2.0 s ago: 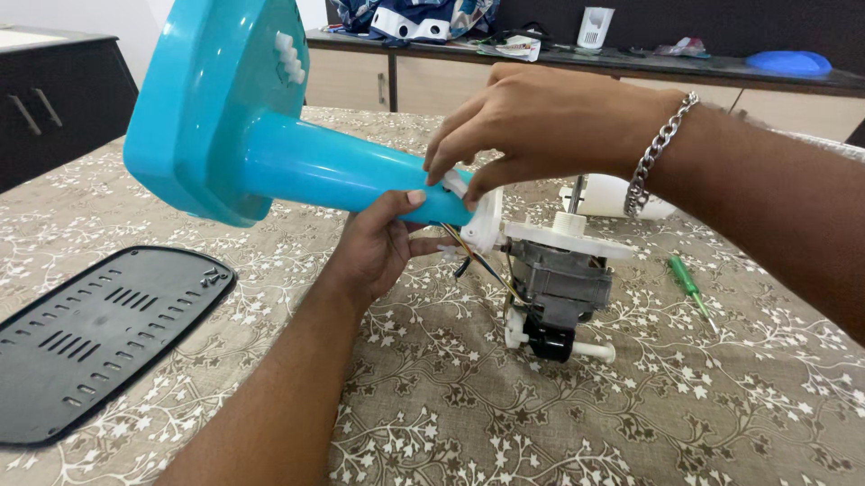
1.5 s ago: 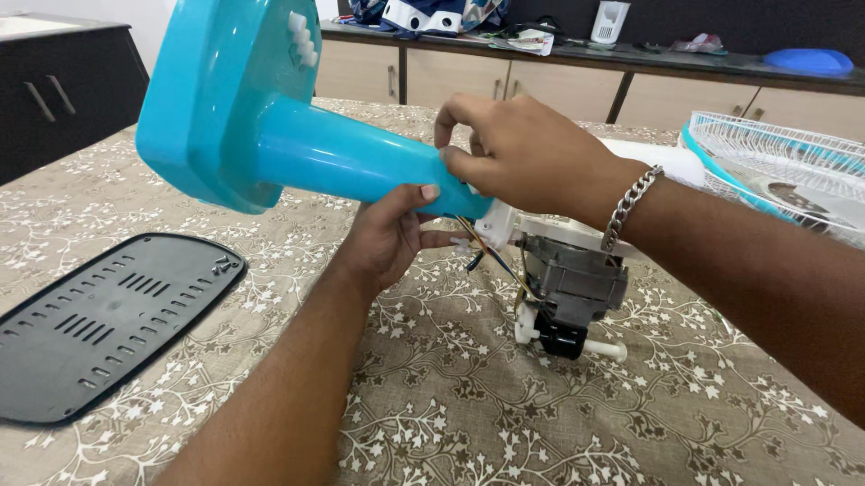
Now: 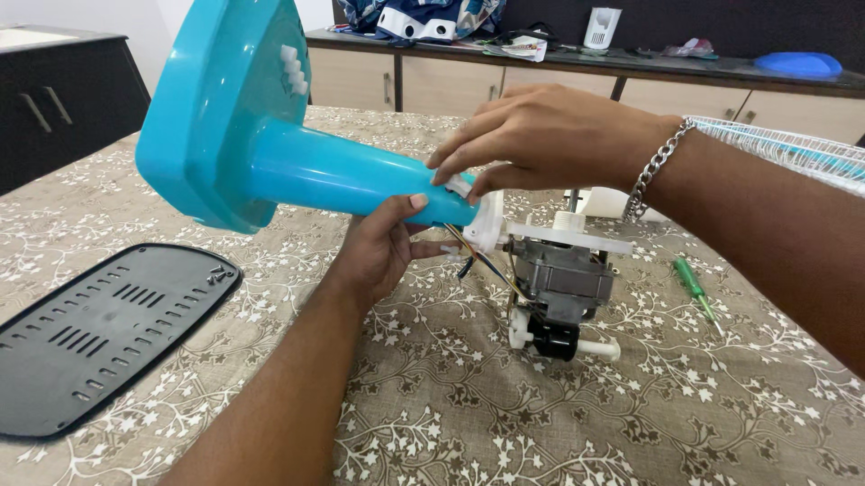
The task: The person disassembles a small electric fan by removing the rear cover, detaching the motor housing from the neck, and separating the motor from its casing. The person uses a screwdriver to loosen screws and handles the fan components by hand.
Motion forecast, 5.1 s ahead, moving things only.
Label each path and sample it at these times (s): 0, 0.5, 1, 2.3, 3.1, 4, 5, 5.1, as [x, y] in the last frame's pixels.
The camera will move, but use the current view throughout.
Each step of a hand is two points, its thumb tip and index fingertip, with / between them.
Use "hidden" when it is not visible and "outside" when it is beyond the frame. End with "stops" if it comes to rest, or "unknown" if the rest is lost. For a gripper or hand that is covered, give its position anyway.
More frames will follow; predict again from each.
turquoise table fan body with motor: [341, 170] [342, 171] [342, 177] [340, 180] [339, 180] [362, 184] [351, 183] [351, 185]
left hand: [416, 197]/[427, 176] [418, 197]/[425, 176] [415, 199]/[433, 184] [414, 203]/[430, 187] [413, 203]/[431, 185] [423, 188]/[444, 180] [396, 155]/[418, 211] [401, 165]/[426, 212]
right hand: [473, 207]/[439, 184] [437, 176]/[432, 172] [464, 206]/[445, 188] [452, 156]/[477, 170] [445, 179]/[485, 224] [609, 259]/[619, 210] [539, 311]/[564, 230] [545, 314]/[566, 231]

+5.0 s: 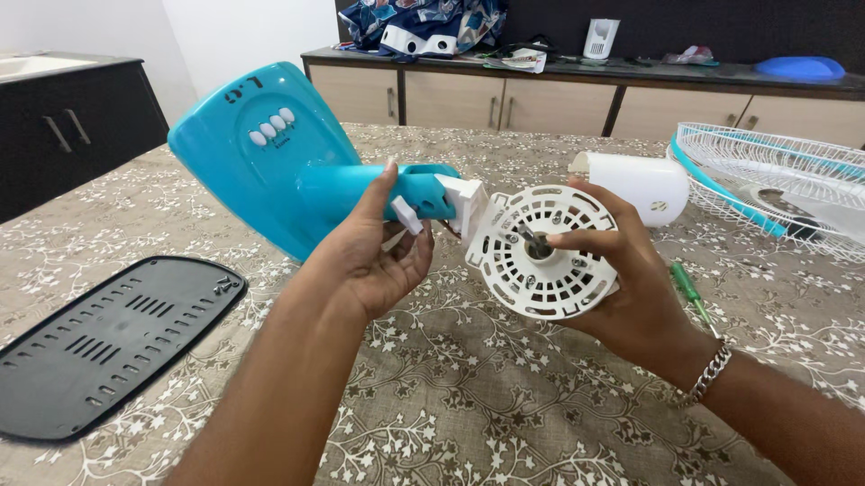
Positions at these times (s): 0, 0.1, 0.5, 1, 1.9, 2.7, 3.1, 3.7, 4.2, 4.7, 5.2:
turquoise table fan body with motor: [349, 193] [348, 195] [355, 195] [362, 200] [362, 209] [370, 201] [379, 180] [375, 174] [377, 174] [369, 178] [358, 185]
small metal nut: hidden hidden hidden hidden hidden [612, 274] [607, 246] [600, 198] [593, 152] [465, 212] [456, 226]
left hand: [392, 164]/[415, 218] [397, 174]/[423, 219] [403, 200]/[415, 221] [417, 213]/[421, 226] [431, 218]/[427, 242] [443, 199]/[442, 233] [441, 207]/[447, 221] [437, 207]/[445, 207] [435, 215]/[444, 220] [422, 216]/[444, 213] [412, 221]/[434, 213]
right hand: [534, 312]/[554, 233] [540, 316]/[556, 234] [553, 319]/[563, 243] [562, 308]/[539, 287] [569, 313]/[541, 306] [618, 268]/[613, 258] [625, 282]/[617, 268] [622, 242]/[622, 248] [600, 155]/[596, 150] [468, 222]/[458, 205] [460, 234]/[451, 216]

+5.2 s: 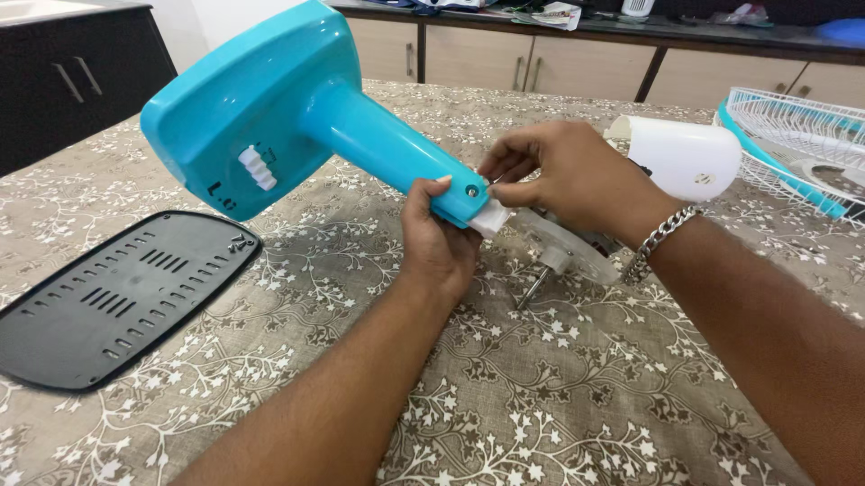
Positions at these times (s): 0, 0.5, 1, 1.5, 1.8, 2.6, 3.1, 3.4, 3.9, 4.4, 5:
small metal nut: [488, 186] [468, 185] [470, 188] [471, 187] [471, 189] stops
right hand: [491, 195]/[482, 176] [472, 200]/[470, 181] [474, 204]/[473, 186] [471, 204]/[488, 193] [475, 200]/[474, 184] [477, 201]/[476, 185] [477, 200]/[472, 189] [483, 201]/[476, 190] [482, 200]/[474, 187] [476, 210]/[472, 186] [475, 201]/[477, 173]

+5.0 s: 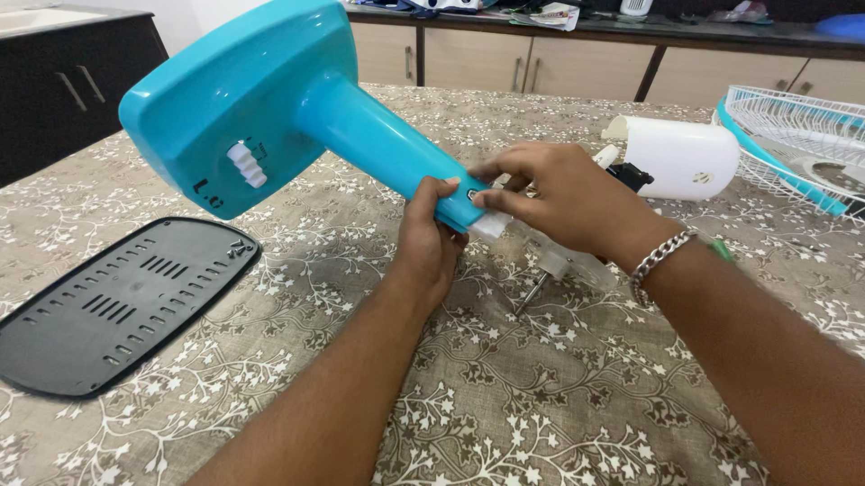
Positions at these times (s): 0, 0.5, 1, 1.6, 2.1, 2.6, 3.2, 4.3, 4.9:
turquoise table fan body with motor: [376, 138] [379, 135] [383, 137] [385, 146] [385, 153] [380, 161] [387, 48] [383, 184] [384, 180]
green screwdriver: [722, 251] [722, 251] [722, 251] [722, 251] [722, 251] [722, 251] [722, 251] [743, 276] [686, 36]
left hand: [447, 187]/[456, 182] [450, 184]/[459, 181] [455, 181]/[463, 178] [452, 175]/[459, 177] [431, 165]/[461, 172] [459, 176]/[448, 165] [474, 58]/[471, 59] [445, 165]/[451, 161] [467, 167]/[459, 157]
right hand: [472, 203]/[474, 176] [473, 203]/[475, 173] [476, 194]/[484, 174] [527, 140]/[524, 137] [603, 296]/[607, 180] [593, 246]/[589, 190] [647, 160]/[619, 152] [704, 271]/[738, 265] [686, 25]/[671, 25]

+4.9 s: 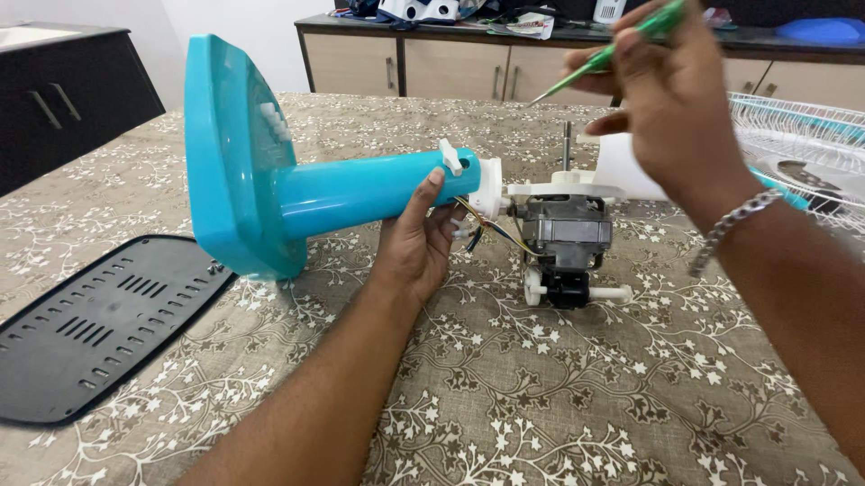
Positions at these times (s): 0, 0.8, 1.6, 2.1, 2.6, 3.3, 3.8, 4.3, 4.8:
green screwdriver: [615, 51] [489, 117] [471, 129] [482, 117] [468, 133] [457, 143] [509, 137] [500, 133] [481, 123]
right hand: [633, 35]/[621, 35] [488, 108]/[491, 99] [488, 117]/[462, 88] [498, 96]/[471, 49] [477, 112]/[458, 73] [480, 135]/[455, 88] [488, 116]/[466, 70] [486, 116]/[466, 88] [487, 109]/[461, 61]

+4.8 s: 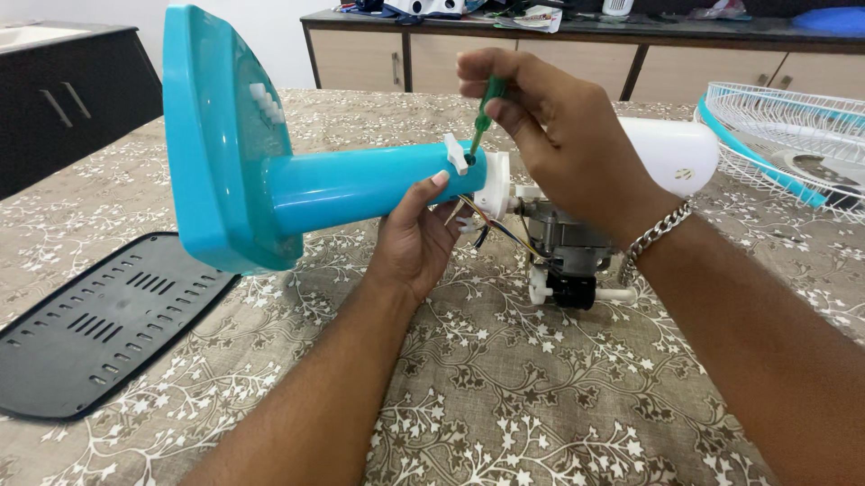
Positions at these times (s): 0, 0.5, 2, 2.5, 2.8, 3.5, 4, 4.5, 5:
right hand: [493, 105]/[467, 57] [482, 113]/[475, 77] [491, 99]/[478, 59] [484, 104]/[465, 76] [476, 99]/[462, 73] [494, 119]/[487, 89] [485, 116]/[490, 86] [496, 123]/[479, 62] [491, 117]/[485, 82]

